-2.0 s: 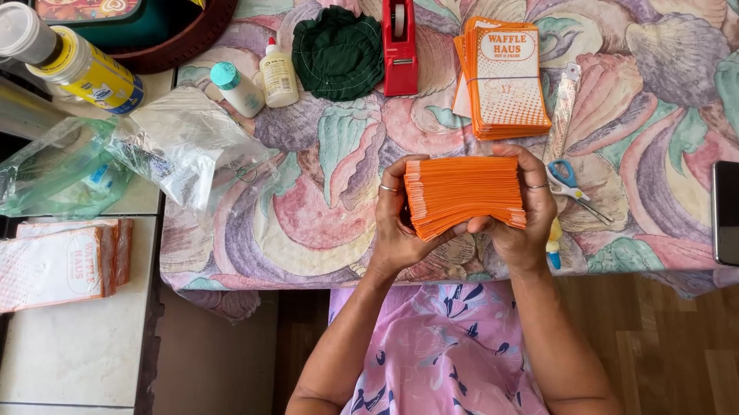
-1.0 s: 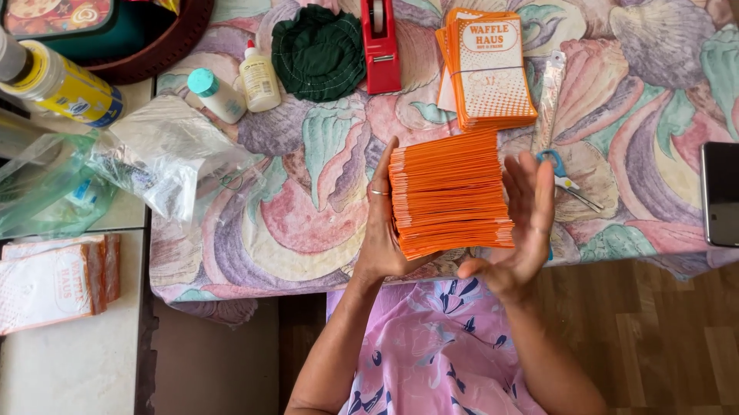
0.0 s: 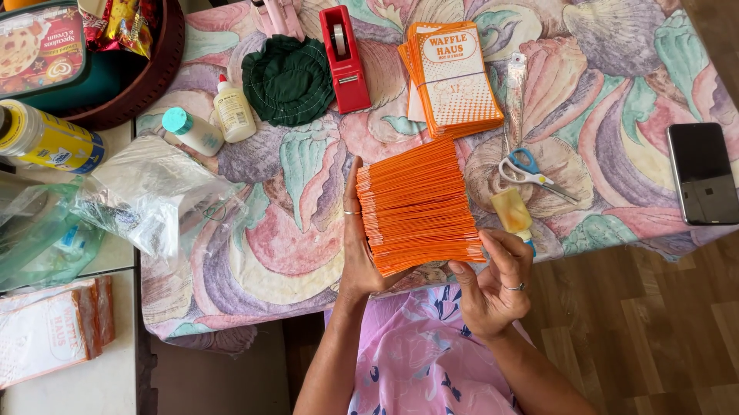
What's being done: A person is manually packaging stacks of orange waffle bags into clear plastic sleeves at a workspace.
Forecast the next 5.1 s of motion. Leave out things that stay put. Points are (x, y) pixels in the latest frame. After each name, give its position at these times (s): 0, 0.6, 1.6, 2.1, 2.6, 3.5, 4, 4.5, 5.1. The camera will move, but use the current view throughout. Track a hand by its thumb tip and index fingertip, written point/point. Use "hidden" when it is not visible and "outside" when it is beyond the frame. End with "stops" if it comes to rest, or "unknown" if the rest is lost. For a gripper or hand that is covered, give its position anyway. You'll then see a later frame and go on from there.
stack of orange waffle bags: (418, 207) (418, 210) (418, 209) (419, 210) (419, 210) (421, 199) (414, 182) (399, 180) (407, 168)
left hand: (420, 261)/(350, 160) (423, 263)/(352, 163) (423, 264)/(348, 162) (422, 266)/(348, 163) (422, 263)/(350, 165) (407, 214)/(378, 188) (414, 202)/(378, 199) (409, 207)/(367, 199) (421, 216)/(373, 181)
right hand: (454, 260)/(486, 236) (457, 259)/(485, 236) (450, 261)/(479, 241) (451, 260)/(482, 239) (445, 264)/(475, 252) (519, 237)/(544, 235) (433, 225)/(460, 232) (410, 216)/(430, 222) (406, 240)/(417, 206)

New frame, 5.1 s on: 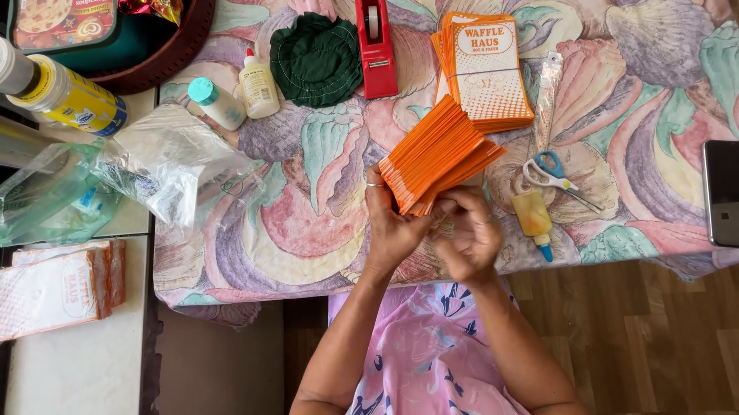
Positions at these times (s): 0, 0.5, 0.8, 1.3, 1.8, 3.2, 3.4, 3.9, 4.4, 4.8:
stack of orange waffle bags: (436, 157) (449, 182) (446, 188) (443, 185) (459, 201) (453, 195) (451, 201) (453, 197) (453, 198) (462, 206)
left hand: (445, 207)/(399, 167) (440, 246)/(386, 140) (435, 234)/(380, 145) (441, 238)/(399, 162) (449, 254)/(411, 172) (448, 233)/(419, 176) (444, 226)/(419, 178) (444, 224)/(418, 179) (445, 220)/(419, 179) (447, 222)/(425, 203)
right hand: (428, 230)/(443, 196) (453, 208)/(499, 147) (441, 253)/(442, 214) (415, 313)/(458, 238) (613, 215)/(546, 112) (413, 274)/(440, 168) (428, 274)/(450, 173) (468, 216)/(458, 191) (472, 208)/(455, 187) (465, 214)/(476, 172)

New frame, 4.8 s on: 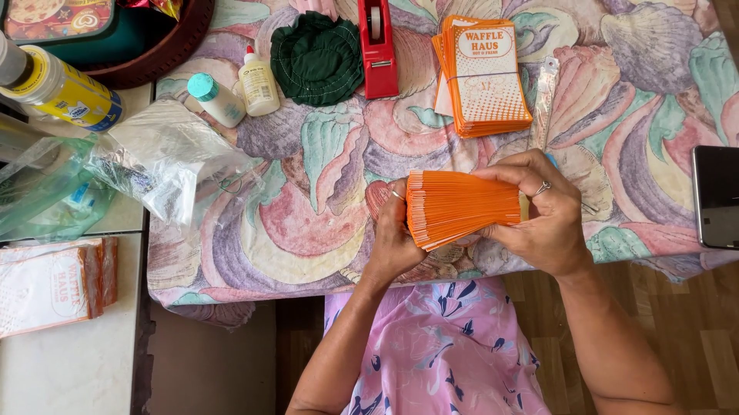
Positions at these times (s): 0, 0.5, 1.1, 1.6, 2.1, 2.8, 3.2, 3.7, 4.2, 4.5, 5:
stack of orange waffle bags: (464, 205) (471, 213) (479, 208) (481, 178) (488, 195) (470, 195) (467, 195) (418, 206) (423, 210) (418, 212) (413, 211)
left hand: (448, 221)/(426, 202) (463, 235)/(439, 203) (463, 220)/(471, 193) (486, 214)/(467, 177) (480, 226)/(475, 187) (473, 221)/(451, 181) (449, 204)/(448, 181) (361, 181)/(369, 179) (369, 187)/(372, 185) (369, 186)/(379, 185) (368, 150)/(382, 182)
right hand: (467, 213)/(480, 171) (466, 220)/(487, 197) (467, 210)/(480, 185) (495, 199)/(478, 194) (483, 210)/(487, 201) (479, 210)/(476, 211) (470, 207)/(475, 203) (712, 167)/(708, 199) (586, 149)/(574, 130) (555, 176)/(569, 173) (453, 259)/(437, 248)

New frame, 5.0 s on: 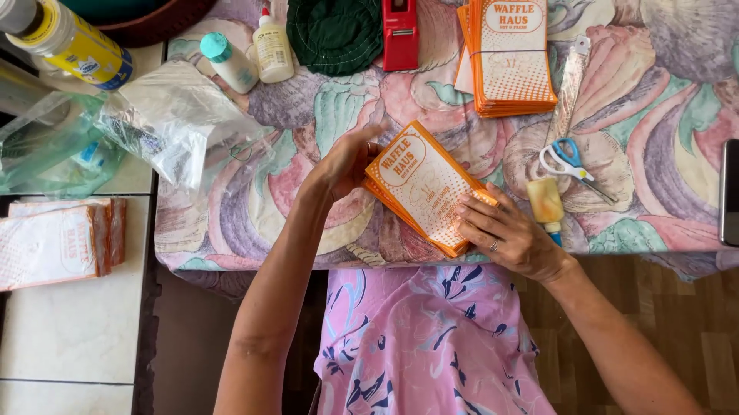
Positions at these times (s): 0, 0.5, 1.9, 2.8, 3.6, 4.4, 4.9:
stack of orange waffle bags: (427, 188) (470, 172) (453, 193) (435, 213) (440, 185) (395, 193) (393, 193)
left hand: (385, 122)/(397, 158) (403, 184)/(396, 152) (414, 203)/(404, 153) (407, 196)/(399, 206) (183, 167)/(192, 161) (191, 164)/(178, 165) (228, 171)/(189, 166)
right hand: (466, 239)/(450, 228) (490, 207)/(512, 172) (609, 204)/(564, 126) (456, 267)/(455, 159) (440, 203)/(439, 171) (399, 203)/(393, 175) (398, 203)/(390, 175)

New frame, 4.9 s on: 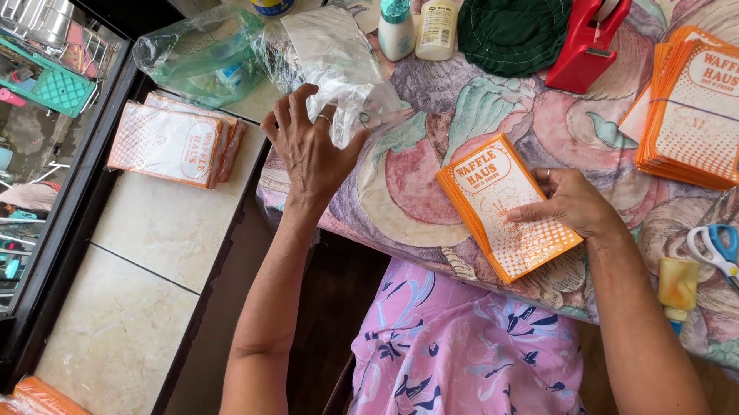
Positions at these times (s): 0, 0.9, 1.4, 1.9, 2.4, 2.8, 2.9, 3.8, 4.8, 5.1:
stack of orange waffle bags: (508, 207) (382, 176) (380, 162) (411, 182) (557, 243) (624, 277) (645, 277) (724, 315) (570, 293) (578, 276)
clear plastic sleeve: hidden hidden hidden (350, 117) (473, 214) (515, 230) (524, 231) (555, 216) (578, 206) (578, 195)
left hand: (365, 130)/(334, 112) (358, 130)/(357, 139) (374, 159)/(351, 133) (328, 112)/(339, 104) (392, 152)/(403, 134) (464, 185)/(454, 189) (474, 191)/(459, 192) (485, 173)/(484, 154) (537, 231)/(532, 218) (558, 250)/(543, 228)
right hand: (513, 219)/(509, 187) (395, 184)/(384, 152) (387, 166)/(379, 141) (420, 187)/(411, 154) (575, 251)/(557, 225) (651, 290)/(636, 263) (656, 288)/(641, 263) outside/(720, 257) (567, 306)/(587, 255) (571, 288)/(593, 239)

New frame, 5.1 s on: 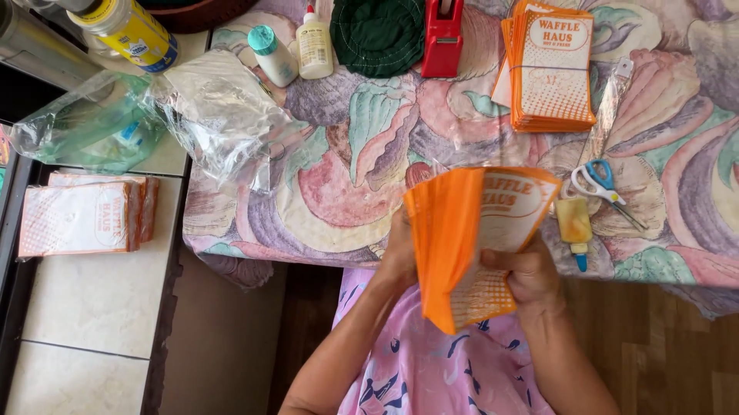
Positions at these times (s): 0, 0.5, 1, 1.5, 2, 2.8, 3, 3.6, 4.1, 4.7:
stack of orange waffle bags: (479, 244) (496, 216) (509, 196) (470, 189) (480, 180) (490, 189) (488, 205) (483, 194) (459, 188) (506, 110)
clear plastic sleeve: (456, 173) (419, 158) (438, 143) (447, 169) (472, 150) (486, 191) (486, 198) (476, 186) (460, 183) (513, 111)
left hand: (453, 227)/(438, 210) (390, 167)/(402, 176) (416, 202)/(478, 133) (443, 207)/(484, 188) (473, 238)/(479, 214) (475, 225)/(469, 174) (458, 234)/(458, 201) (456, 233)/(447, 184) (452, 196)/(425, 182) (390, 90)/(429, 69)
right hand: (474, 257)/(484, 208) (491, 232)/(497, 187) (514, 215)/(523, 185) (497, 203)/(482, 165) (483, 199)/(505, 157) (493, 247)/(518, 195) (489, 221)/(489, 210) (475, 236)/(487, 215) (493, 207)/(502, 180) (639, 85)/(612, 83)

